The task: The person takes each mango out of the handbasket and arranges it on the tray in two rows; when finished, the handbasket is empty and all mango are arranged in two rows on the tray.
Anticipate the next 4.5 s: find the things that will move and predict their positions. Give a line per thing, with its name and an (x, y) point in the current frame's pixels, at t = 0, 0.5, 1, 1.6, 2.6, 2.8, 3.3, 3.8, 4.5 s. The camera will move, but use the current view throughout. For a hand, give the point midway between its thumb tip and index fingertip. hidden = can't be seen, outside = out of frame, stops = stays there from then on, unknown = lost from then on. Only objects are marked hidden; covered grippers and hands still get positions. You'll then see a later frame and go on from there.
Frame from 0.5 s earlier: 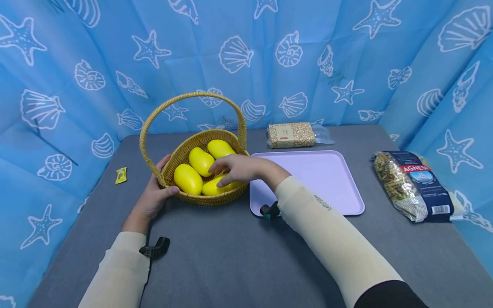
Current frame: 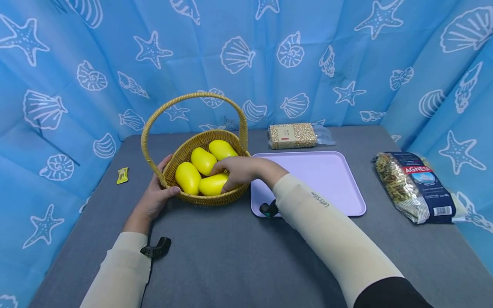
yellow mango: (216, 184) (223, 159) (250, 154) (277, 142) (284, 162) stops
right hand: (220, 183) (225, 158) (253, 151) (280, 138) (287, 156) (286, 157) (287, 159) stops

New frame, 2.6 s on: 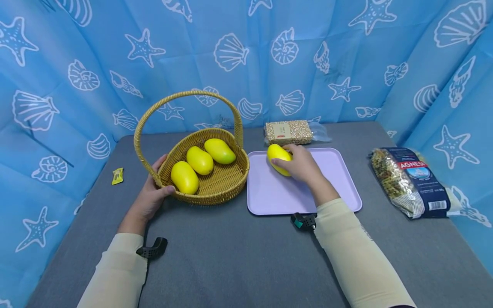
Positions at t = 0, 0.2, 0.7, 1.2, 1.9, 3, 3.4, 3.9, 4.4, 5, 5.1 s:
right hand: (283, 154) (282, 155) (283, 157) (286, 157) (286, 157) (289, 133) (286, 124) (275, 125) (239, 150) (203, 161) (200, 160)

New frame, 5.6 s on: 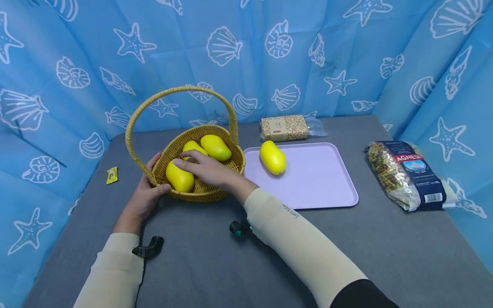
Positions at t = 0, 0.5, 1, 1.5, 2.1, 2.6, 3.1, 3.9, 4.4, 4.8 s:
yellow mango: (180, 175) (180, 175) (179, 179) (178, 179) (179, 174) (180, 161) (195, 162) (234, 169) (262, 158) (279, 145)
right hand: (183, 158) (182, 169) (185, 177) (184, 178) (185, 173) (188, 161) (205, 162) (244, 170) (272, 161) (289, 147)

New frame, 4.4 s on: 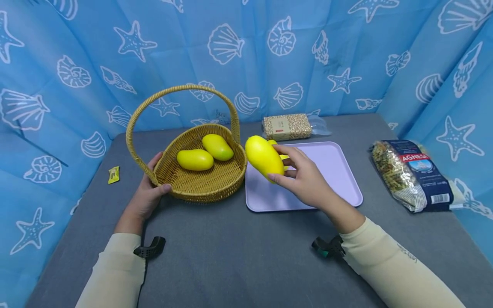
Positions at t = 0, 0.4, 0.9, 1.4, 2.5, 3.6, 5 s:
yellow mango: (264, 158) (282, 145) (301, 142) (306, 151) stops
right hand: (274, 161) (292, 147) (310, 142) (314, 150) (314, 151) (324, 130) (270, 155)

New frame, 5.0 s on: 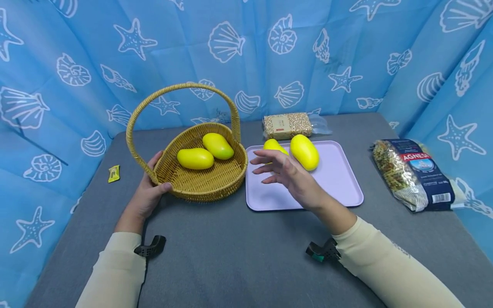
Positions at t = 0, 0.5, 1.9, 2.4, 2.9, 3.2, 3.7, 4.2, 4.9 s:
yellow mango: (196, 158) (196, 158) (192, 160) (187, 174) (186, 181) (187, 181) (189, 179) (188, 156) (199, 162)
right hand: (271, 154) (230, 153) (193, 165) (193, 177) (192, 180) (193, 180) (195, 177) (195, 158) (207, 164)

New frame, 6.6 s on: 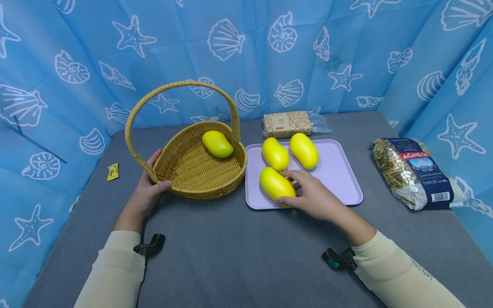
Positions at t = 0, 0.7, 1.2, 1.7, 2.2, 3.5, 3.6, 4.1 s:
right hand: (284, 187) (283, 187) (285, 186) (285, 185) (286, 184) (279, 133) (274, 130) (240, 122)

